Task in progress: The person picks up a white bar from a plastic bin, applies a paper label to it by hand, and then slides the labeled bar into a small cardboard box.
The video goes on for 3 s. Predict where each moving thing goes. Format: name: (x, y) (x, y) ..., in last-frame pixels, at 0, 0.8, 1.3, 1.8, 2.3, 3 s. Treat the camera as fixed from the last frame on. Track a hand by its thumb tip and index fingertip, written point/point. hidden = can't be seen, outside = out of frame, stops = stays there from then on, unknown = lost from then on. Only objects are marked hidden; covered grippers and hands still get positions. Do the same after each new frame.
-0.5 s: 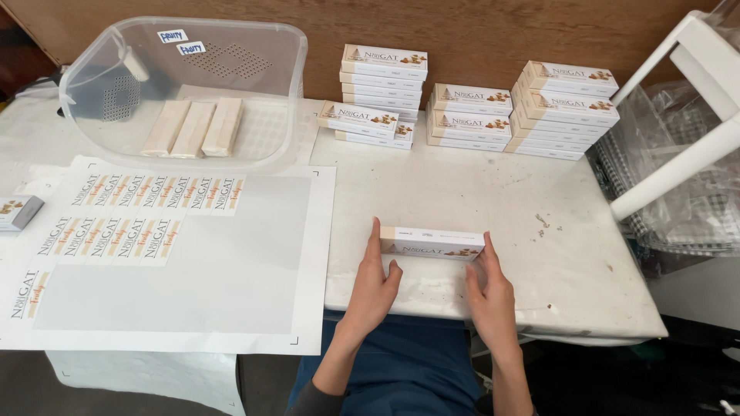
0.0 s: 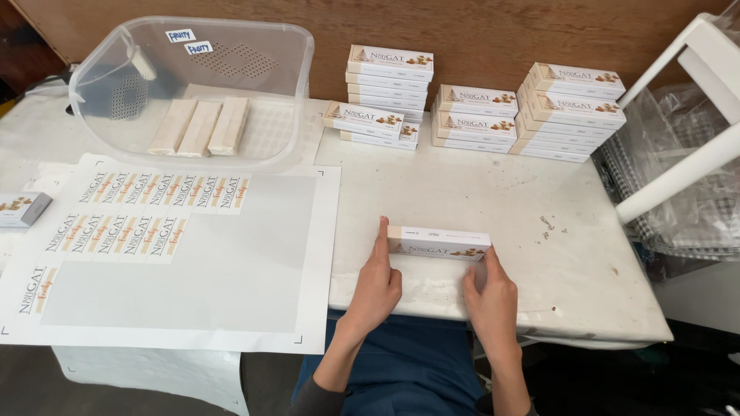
white nougat cardboard box: (438, 244) (436, 244) (467, 219) (489, 126) (486, 119) (484, 116)
left hand: (392, 271)/(382, 218) (385, 255)/(380, 225) (445, 236)/(409, 203) (471, 137)/(443, 120) (467, 128)/(444, 106) (448, 150)/(440, 122)
right hand: (472, 269)/(483, 241) (472, 267)/(481, 239) (496, 226)/(509, 219) (507, 139)/(533, 119) (504, 135)/(525, 128) (514, 146)/(528, 132)

